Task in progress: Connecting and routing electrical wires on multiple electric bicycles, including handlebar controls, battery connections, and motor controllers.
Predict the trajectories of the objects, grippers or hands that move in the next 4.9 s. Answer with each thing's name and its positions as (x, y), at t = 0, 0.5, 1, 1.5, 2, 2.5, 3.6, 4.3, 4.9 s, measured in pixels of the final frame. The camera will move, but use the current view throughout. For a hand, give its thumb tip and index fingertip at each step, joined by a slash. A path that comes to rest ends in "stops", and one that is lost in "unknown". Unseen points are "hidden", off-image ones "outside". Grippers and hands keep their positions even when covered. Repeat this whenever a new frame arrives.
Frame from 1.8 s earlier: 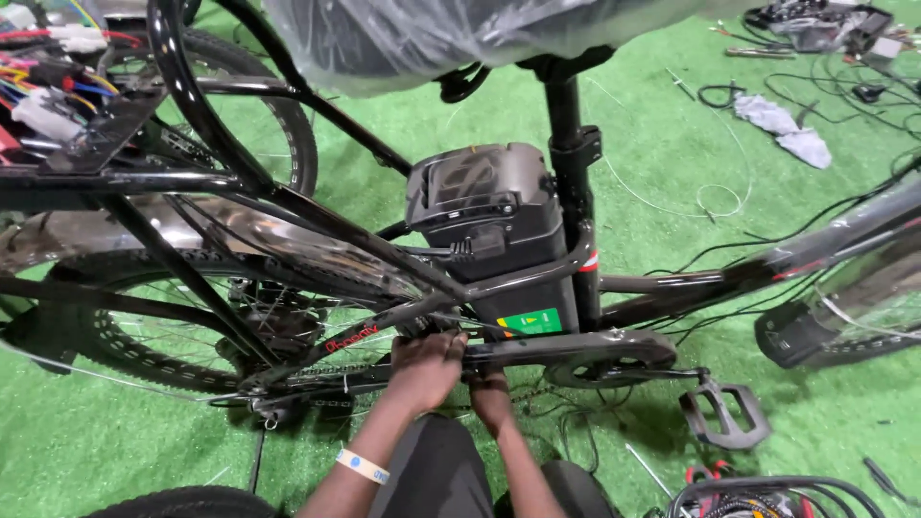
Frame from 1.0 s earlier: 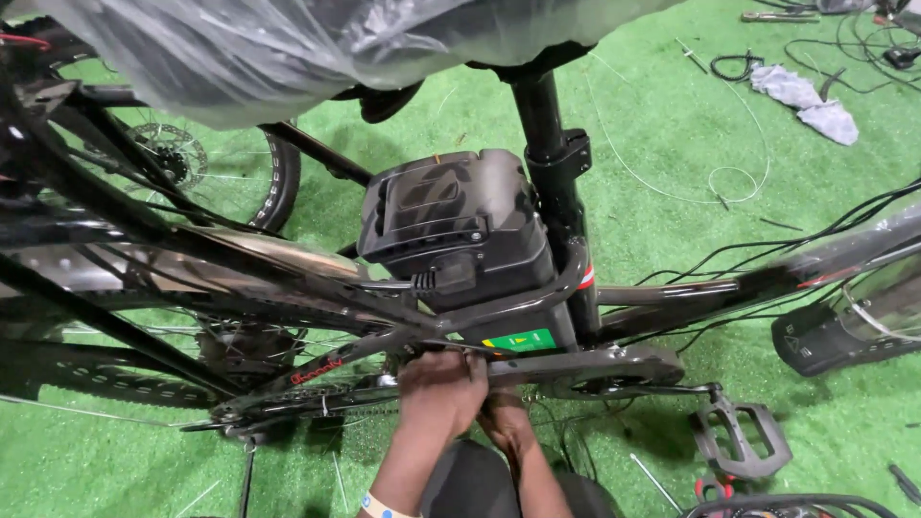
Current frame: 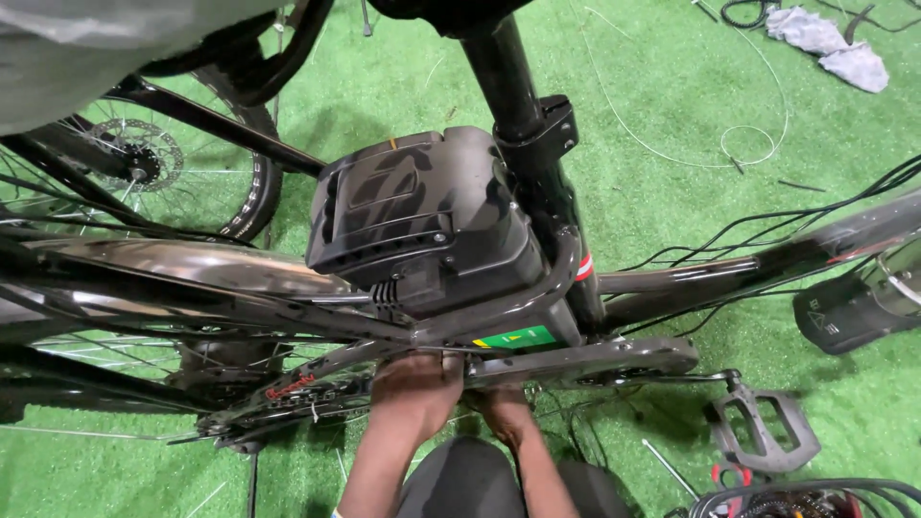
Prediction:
black cable with red connector: hidden hidden hidden (462, 411) (364, 409) (355, 409) (488, 355) (431, 387) (474, 360)
left hand: (454, 356)/(443, 392) (455, 352)/(441, 383) (462, 347)/(448, 393) (405, 376)/(407, 361) (366, 421)/(371, 385) (347, 408)/(362, 380) (463, 355)/(451, 338) (410, 380)/(413, 351) (466, 417)/(474, 343)
right hand: (470, 397)/(474, 388) (475, 379)/(476, 373) (477, 371)/(470, 365) (499, 430)/(492, 409) (388, 414)/(365, 412) (324, 440)/(340, 456) (509, 361)/(504, 341) (540, 394)/(511, 393) (539, 349)/(499, 338)

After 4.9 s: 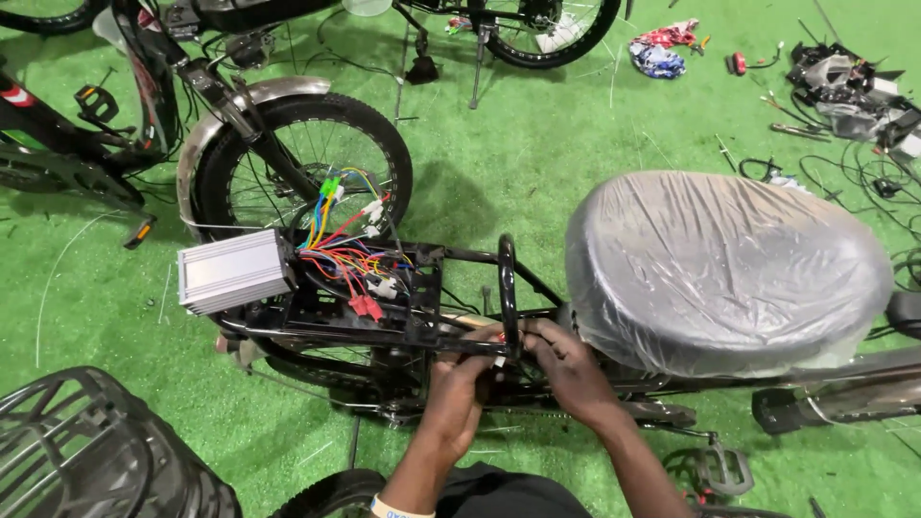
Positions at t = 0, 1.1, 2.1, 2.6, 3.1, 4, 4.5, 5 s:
black cable with red connector: (499, 338) (441, 378) (503, 309) (513, 306) (504, 302) (498, 305) (491, 310) (498, 324)
multicolored controller wire bundle: (338, 256) (338, 256) (398, 287) (403, 287) (416, 289) (428, 300) (440, 320) (410, 305)
left hand: (491, 361)/(501, 330) (443, 392)/(451, 369) (390, 252)/(345, 216) (374, 239)/(360, 209) (372, 240)/(374, 225) (408, 308)/(415, 265) (434, 315)/(458, 303) (425, 347)/(452, 311)
right hand: (531, 340)/(512, 332) (586, 366)/(589, 356) (498, 325)/(492, 300) (507, 322)/(494, 303) (507, 322)/(496, 296) (494, 328)/(484, 304) (486, 322)/(479, 300) (487, 344)/(486, 324)

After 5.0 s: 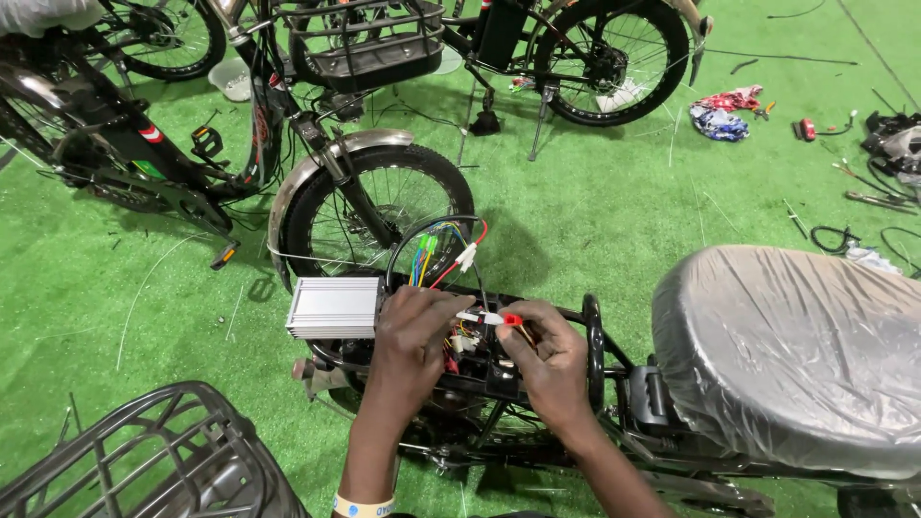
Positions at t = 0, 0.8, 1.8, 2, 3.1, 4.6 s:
black cable with red connector: (512, 319) (498, 339) (489, 333) (495, 333) (511, 297) (524, 287)
left hand: (445, 328)/(473, 298) (443, 334)/(468, 312) (456, 341)/(471, 320) (460, 340)/(468, 319) (427, 304)/(448, 280) (390, 297)/(399, 284)
right hand: (500, 335)/(501, 318) (506, 351)/(487, 332) (486, 352)/(484, 329) (490, 349)/(488, 329) (503, 306)/(500, 296) (513, 292)/(500, 284)

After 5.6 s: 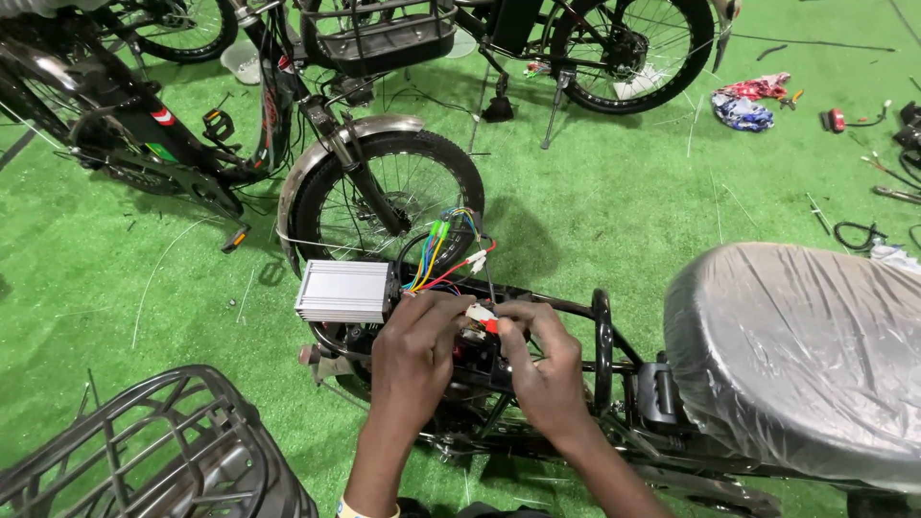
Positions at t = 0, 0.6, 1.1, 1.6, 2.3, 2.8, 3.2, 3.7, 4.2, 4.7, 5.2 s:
black cable with red connector: (491, 327) (495, 322) (485, 329) (483, 336) (493, 325) (495, 323) (464, 274) (355, 244) hidden hidden hidden
long thin black cable: hidden hidden hidden hidden hidden hidden hidden (667, 504) (667, 504) (730, 481) outside
left hand: (459, 321)/(470, 302) (460, 324)/(472, 303) (463, 331)/(473, 319) (462, 343)/(478, 328) (430, 339)/(444, 302) (454, 342)/(465, 313) (464, 306)/(479, 297) (405, 357)/(391, 309) (465, 446)/(474, 392) (523, 474)/(535, 437) (529, 473)/(535, 443)
right hand: (504, 329)/(498, 313) (496, 335)/(501, 320) (492, 344)/(494, 333) (491, 350)/(490, 342) (513, 331)/(516, 311) (520, 350)/(514, 326) (488, 327)/(489, 303) (486, 421)/(498, 408) (538, 509)/(561, 493) (729, 473)/(751, 477) outside/(883, 512)

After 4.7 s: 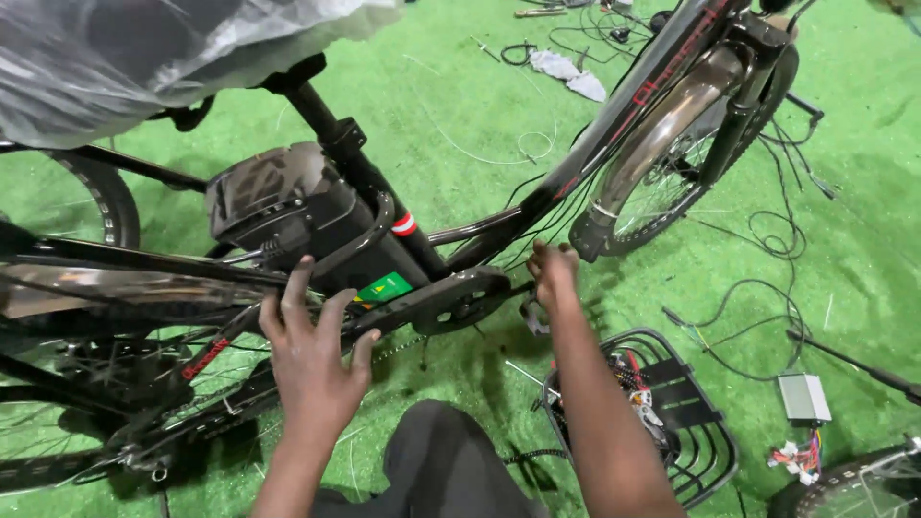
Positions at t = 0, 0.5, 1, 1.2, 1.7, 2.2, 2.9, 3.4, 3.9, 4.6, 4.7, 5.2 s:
long thin black cable: (544, 248) (598, 221) (539, 261) (528, 258) (533, 258) (539, 357) (535, 422) (542, 347) (533, 317) (544, 274) (549, 281) (539, 301)
left hand: (368, 336)/(351, 295) (374, 333)/(359, 303) (382, 350)/(368, 318) (390, 343)/(370, 311) (407, 328)/(382, 307) (393, 342)/(367, 314) (519, 400)/(522, 384) (489, 378)/(496, 369) (493, 375)/(497, 365) (508, 353)/(512, 344) (508, 359)/(515, 351) (543, 349)/(542, 363)
right hand: (545, 246)/(562, 241) (627, 204)/(618, 189) (546, 307)/(544, 297) (471, 330)/(497, 316) (446, 333)/(456, 337) (546, 352)/(539, 343) (516, 442)/(505, 451) (604, 293)/(624, 277) (575, 263)/(575, 258) (552, 269)/(553, 255) (570, 277)/(564, 276) (563, 376)/(555, 396)

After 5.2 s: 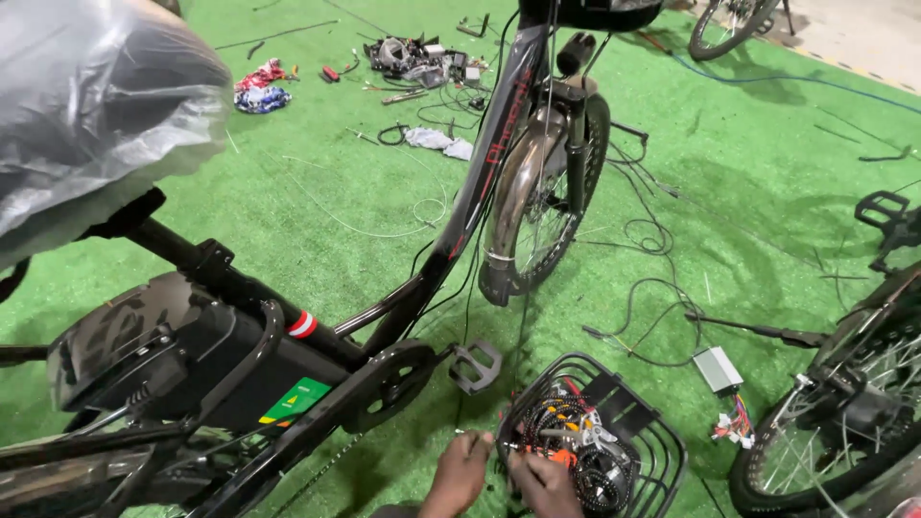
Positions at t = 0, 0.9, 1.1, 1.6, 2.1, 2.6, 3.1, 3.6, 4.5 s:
long thin black cable: (465, 388) (423, 476) (450, 430) outside outside outside outside hidden hidden
left hand: (486, 439)/(489, 456) (275, 482)/(267, 432) outside/(358, 517) outside outside outside outside unknown
right hand: (515, 462)/(514, 490) (471, 517)/(423, 495) (470, 473)/(443, 444) (498, 421)/(493, 426) (454, 482)/(442, 470) outside outside unknown

